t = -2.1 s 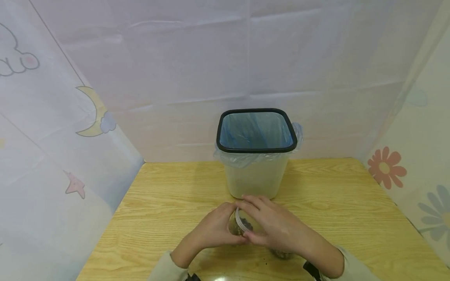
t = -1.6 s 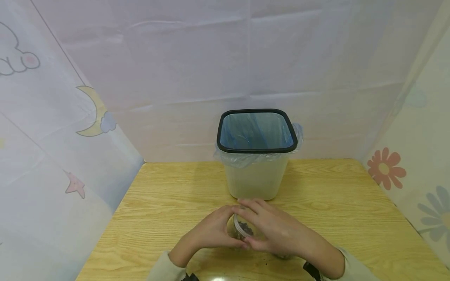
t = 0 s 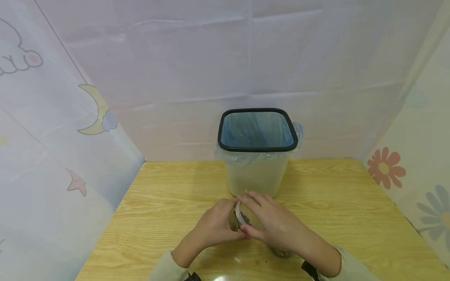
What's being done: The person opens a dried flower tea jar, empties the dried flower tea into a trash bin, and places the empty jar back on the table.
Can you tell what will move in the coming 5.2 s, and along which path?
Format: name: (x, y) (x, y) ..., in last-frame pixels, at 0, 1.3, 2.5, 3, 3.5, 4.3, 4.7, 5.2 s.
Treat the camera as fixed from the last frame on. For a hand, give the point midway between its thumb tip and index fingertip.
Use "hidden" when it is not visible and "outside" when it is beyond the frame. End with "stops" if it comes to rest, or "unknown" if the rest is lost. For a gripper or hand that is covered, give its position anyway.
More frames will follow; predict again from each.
clear plastic jar of dried flower tea: (240, 219) (239, 228) (239, 218) (239, 221) (238, 223) (238, 227) (237, 222) (239, 217)
translucent plastic jar lid: (251, 212) (249, 224) (250, 211) (251, 216) (249, 219) (248, 223) (248, 218) (249, 210)
left hand: (251, 217) (253, 230) (250, 217) (250, 220) (252, 225) (250, 227) (251, 223) (251, 217)
right hand: (244, 213) (241, 228) (244, 211) (243, 216) (242, 222) (241, 228) (241, 223) (243, 211)

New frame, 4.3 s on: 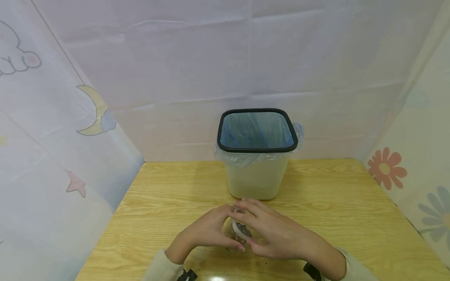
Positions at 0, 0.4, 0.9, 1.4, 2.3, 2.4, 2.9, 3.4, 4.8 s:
clear plastic jar of dried flower tea: (238, 229) (237, 224) (239, 218) (239, 219) (239, 223) stops
translucent plastic jar lid: (247, 225) (247, 219) (249, 211) (250, 213) (250, 218) (250, 218) (249, 218) (249, 215) (249, 219)
left hand: (250, 228) (251, 225) (250, 218) (251, 219) (253, 222) (253, 223) (252, 223) (251, 219) (252, 224)
right hand: (241, 230) (240, 225) (242, 212) (244, 213) (243, 219) (243, 219) (241, 221) (243, 216) (243, 220)

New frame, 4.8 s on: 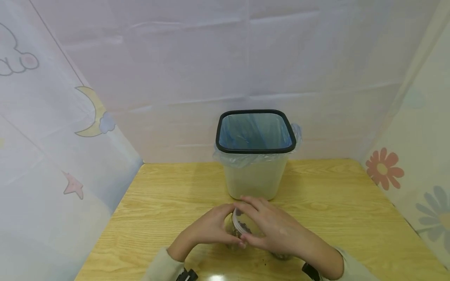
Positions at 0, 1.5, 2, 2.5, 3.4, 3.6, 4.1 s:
translucent plastic jar lid: (247, 220) (249, 217) (248, 220) (248, 211) (247, 212) (249, 217) (248, 223)
right hand: (241, 221) (244, 217) (243, 222) (245, 212) (242, 212) (242, 217) (242, 224)

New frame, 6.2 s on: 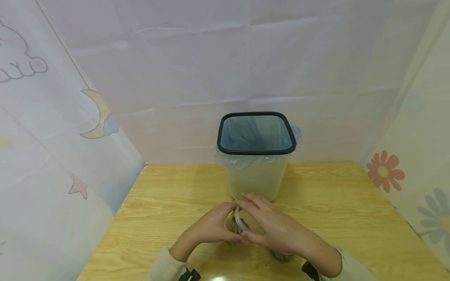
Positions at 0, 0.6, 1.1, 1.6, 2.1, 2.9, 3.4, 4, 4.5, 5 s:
clear plastic jar of dried flower tea: (238, 223) (238, 219) (239, 221) (238, 222) (237, 218) (231, 216) (226, 212) (221, 207) (215, 199) (210, 191)
translucent plastic jar lid: (250, 218) (251, 214) (252, 217) (251, 218) (257, 215) (275, 213) (287, 211) (302, 210) (307, 213) (308, 217)
left hand: (251, 221) (250, 219) (252, 221) (250, 222) (247, 219) (236, 216) (231, 213) (227, 208) (221, 200) (216, 192)
right hand: (243, 218) (245, 213) (244, 217) (244, 217) (250, 214) (268, 212) (280, 210) (295, 208) (301, 212) (302, 217)

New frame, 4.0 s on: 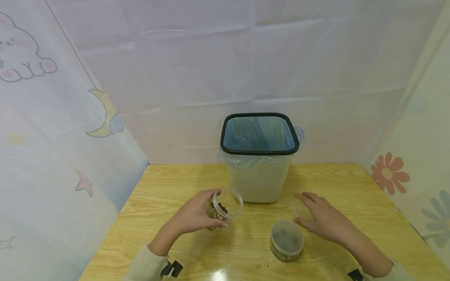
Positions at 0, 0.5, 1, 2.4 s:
clear plastic jar of dried flower tea: (224, 206) (218, 199) (213, 190) (199, 152)
translucent plastic jar lid: (305, 211) (310, 214) (311, 218) (310, 222)
left hand: (229, 208) (224, 200) (219, 191) (206, 154)
right hand: (298, 209) (304, 213) (305, 218) (304, 223)

